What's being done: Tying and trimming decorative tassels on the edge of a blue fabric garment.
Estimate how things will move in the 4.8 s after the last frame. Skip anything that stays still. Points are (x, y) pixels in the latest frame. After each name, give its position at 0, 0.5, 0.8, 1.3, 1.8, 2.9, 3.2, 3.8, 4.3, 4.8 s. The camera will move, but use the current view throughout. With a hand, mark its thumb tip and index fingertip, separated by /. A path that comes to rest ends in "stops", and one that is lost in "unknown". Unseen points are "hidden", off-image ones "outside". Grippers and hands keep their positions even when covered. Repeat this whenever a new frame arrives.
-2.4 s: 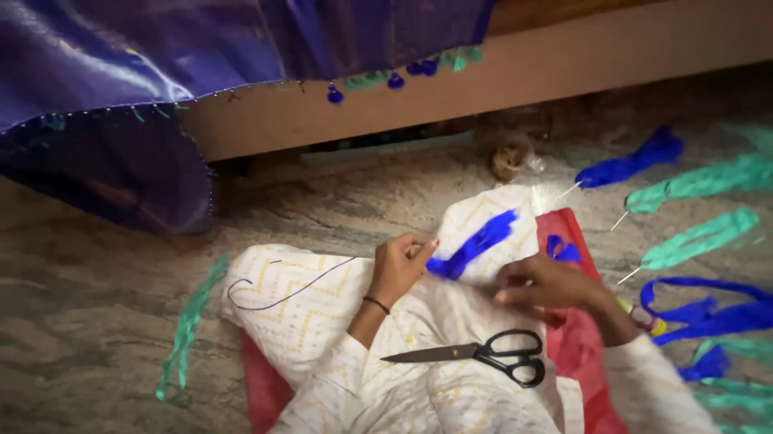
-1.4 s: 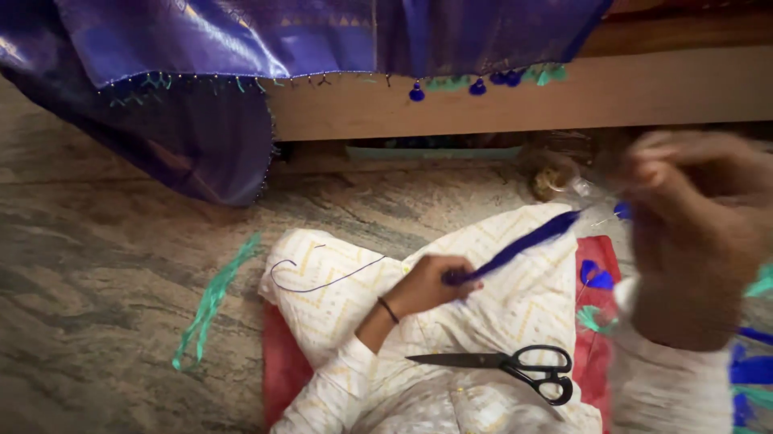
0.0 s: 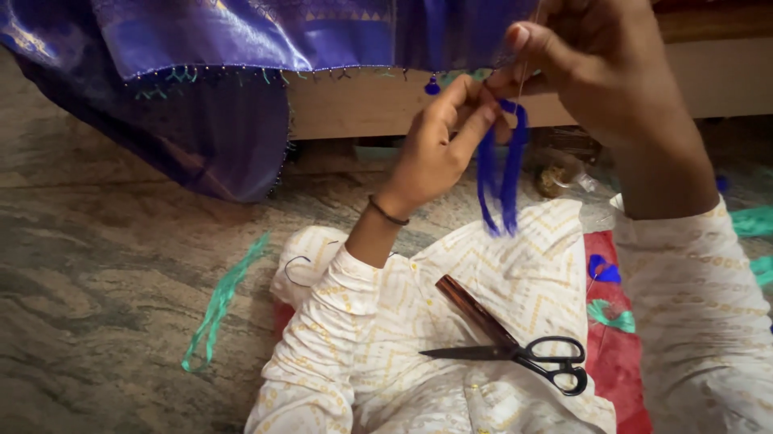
blue tassel thread bundle: (502, 166) (527, 126) (523, 116) (463, 159) (436, 143) (425, 121) (430, 125) (422, 130) (424, 135) (425, 140)
left hand: (496, 117)/(498, 114) (451, 215)/(454, 210) (402, 93)/(397, 83) (410, 99)/(411, 84) (391, 91)/(394, 84) (416, 107)/(414, 108) (415, 109)/(413, 110) (415, 109)/(414, 111) (420, 104)/(418, 111) (419, 106)/(412, 105)
right hand: (519, 28)/(525, 33) outside (547, 45)/(541, 29) (479, 115)/(480, 104) (467, 132)/(468, 123) (438, 99)/(431, 89) (435, 98)/(432, 94) (431, 99)/(430, 95) (433, 106)/(432, 102) (434, 98)/(433, 89)

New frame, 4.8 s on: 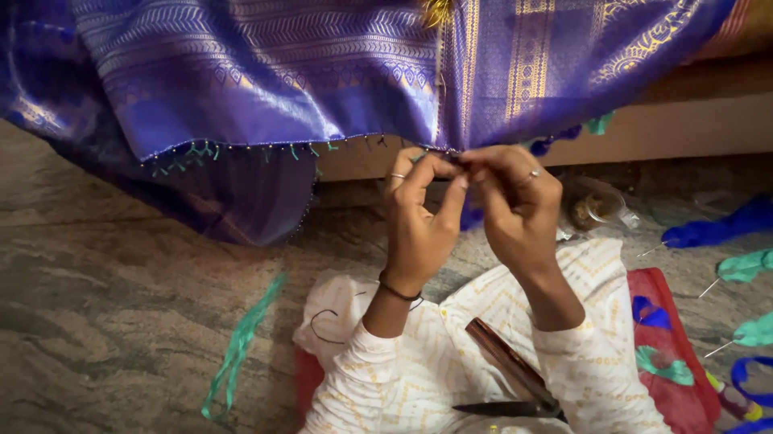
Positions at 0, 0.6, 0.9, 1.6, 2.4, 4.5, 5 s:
blue tassel thread bundle: (470, 213) (486, 230) (479, 233) (459, 224) (464, 232) (519, 199) (448, 225)
left hand: (463, 177)/(454, 176) (473, 182)/(482, 168) (466, 164)/(480, 170) (458, 163)/(481, 168) (468, 167)/(490, 169) (457, 182)/(457, 167) (440, 180)/(427, 188)
right hand: (479, 168)/(478, 159) (502, 161)/(501, 157) (494, 150)/(485, 150) (487, 134)/(486, 132) (497, 150)/(497, 141) (720, 336)/(712, 354) (449, 250)/(447, 251)

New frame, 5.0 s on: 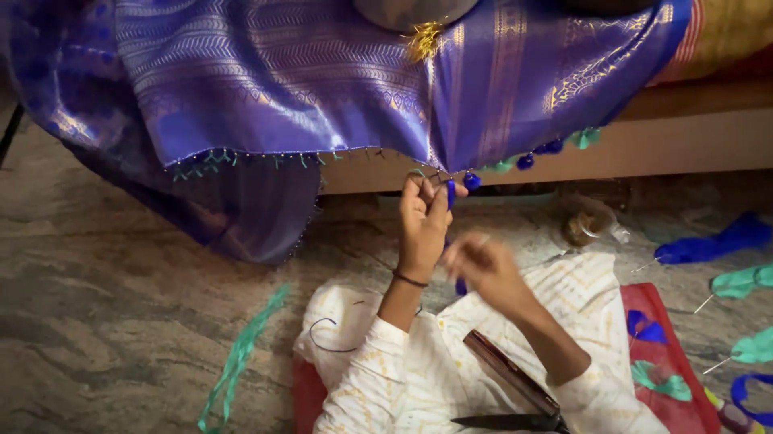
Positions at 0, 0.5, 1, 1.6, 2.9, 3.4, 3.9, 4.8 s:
blue tassel thread bundle: (453, 229) (437, 218) (458, 216) (476, 223) (484, 230) (464, 199) (462, 231) (462, 223)
brown comb: (510, 370) (510, 370) (510, 370) (510, 370) (510, 370) (510, 370) (510, 370) (562, 204)
left hand: (446, 186)/(434, 194) (447, 196)/(433, 182) (457, 182)/(464, 185) (458, 178)/(456, 167) (460, 187)/(465, 185) (457, 192)/(461, 197) (462, 178)/(473, 182) (457, 172)/(469, 176)
right hand: (454, 254)/(452, 256) (457, 188)/(449, 195) (469, 201)/(455, 203) (483, 231)/(459, 226) (494, 249)/(473, 255) (488, 185)/(482, 180) (468, 200)/(456, 198) (529, 202)/(511, 183)

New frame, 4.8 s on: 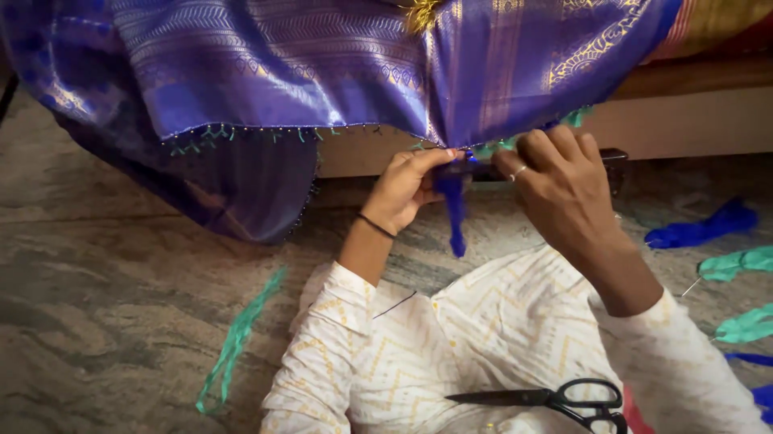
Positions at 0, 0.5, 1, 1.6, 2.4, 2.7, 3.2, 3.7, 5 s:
blue tassel thread bundle: (453, 205) (454, 188) (451, 193) (449, 196) (454, 197) (447, 210) (447, 205) (460, 163) (434, 192)
brown comb: (525, 166) (591, 228) (522, 189) (545, 163) (508, 210) (518, 347) stops
left hand: (447, 153)/(460, 158) (455, 155)/(469, 162) (450, 152)/(465, 159) (447, 150)/(459, 157) (453, 158)/(466, 166) (455, 177)/(466, 181) (440, 186)/(447, 171) (458, 167)/(466, 167) (437, 155)/(441, 157)
right hand: (517, 182)/(499, 162) (576, 231)/(568, 206) (538, 207)/(526, 170) (534, 191)/(500, 168) (511, 217)/(491, 207) (498, 291)/(487, 278) (454, 179)/(442, 180) (480, 182)/(481, 163) outside/(747, 244)

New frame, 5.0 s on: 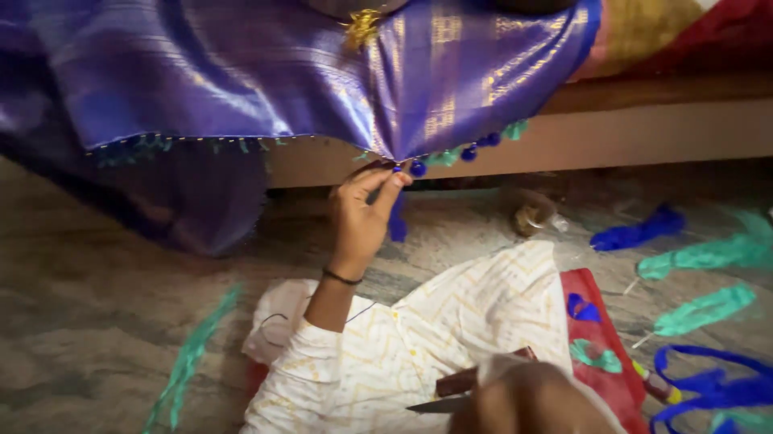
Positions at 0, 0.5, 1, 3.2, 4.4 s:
left hand: (399, 175)/(404, 177) (401, 178)/(407, 180) (403, 181)/(408, 183) (404, 185)/(408, 190) (411, 198)/(408, 191)
right hand: (715, 282)/(676, 268) (737, 371)/(695, 356) (622, 415)/(572, 374) (557, 433)/(545, 412) (405, 194)/(390, 157)

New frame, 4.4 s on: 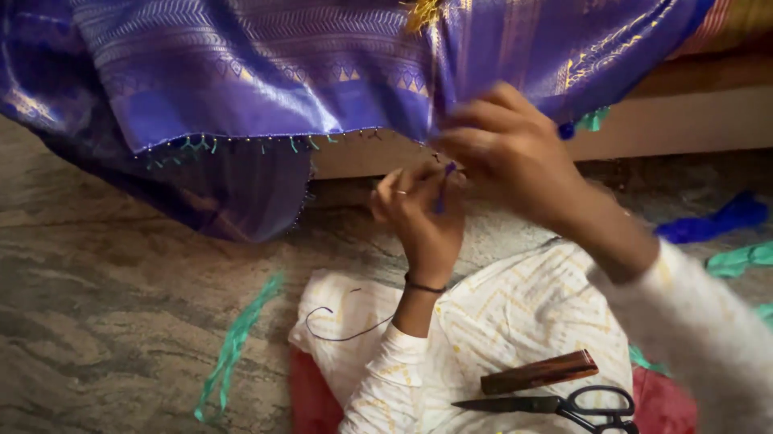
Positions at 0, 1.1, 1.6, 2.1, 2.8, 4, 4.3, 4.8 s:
blue tassel thread bundle: (443, 190) (453, 190) (445, 200) (452, 208) (456, 212) (456, 209) (465, 199) (449, 203)
left hand: (454, 183)/(450, 175) (451, 177)/(460, 179) (452, 181)/(450, 174) (448, 180)/(456, 181) (458, 178)/(456, 178) (461, 177)/(459, 172) (459, 176)/(454, 169) (446, 161)/(446, 162)
right hand: (452, 178)/(438, 138) (459, 180)/(455, 167) (441, 169)/(442, 159) (461, 182)/(455, 172) (476, 160)/(478, 157) (478, 172)/(485, 167) (470, 174)/(470, 167) (482, 171)/(483, 174)

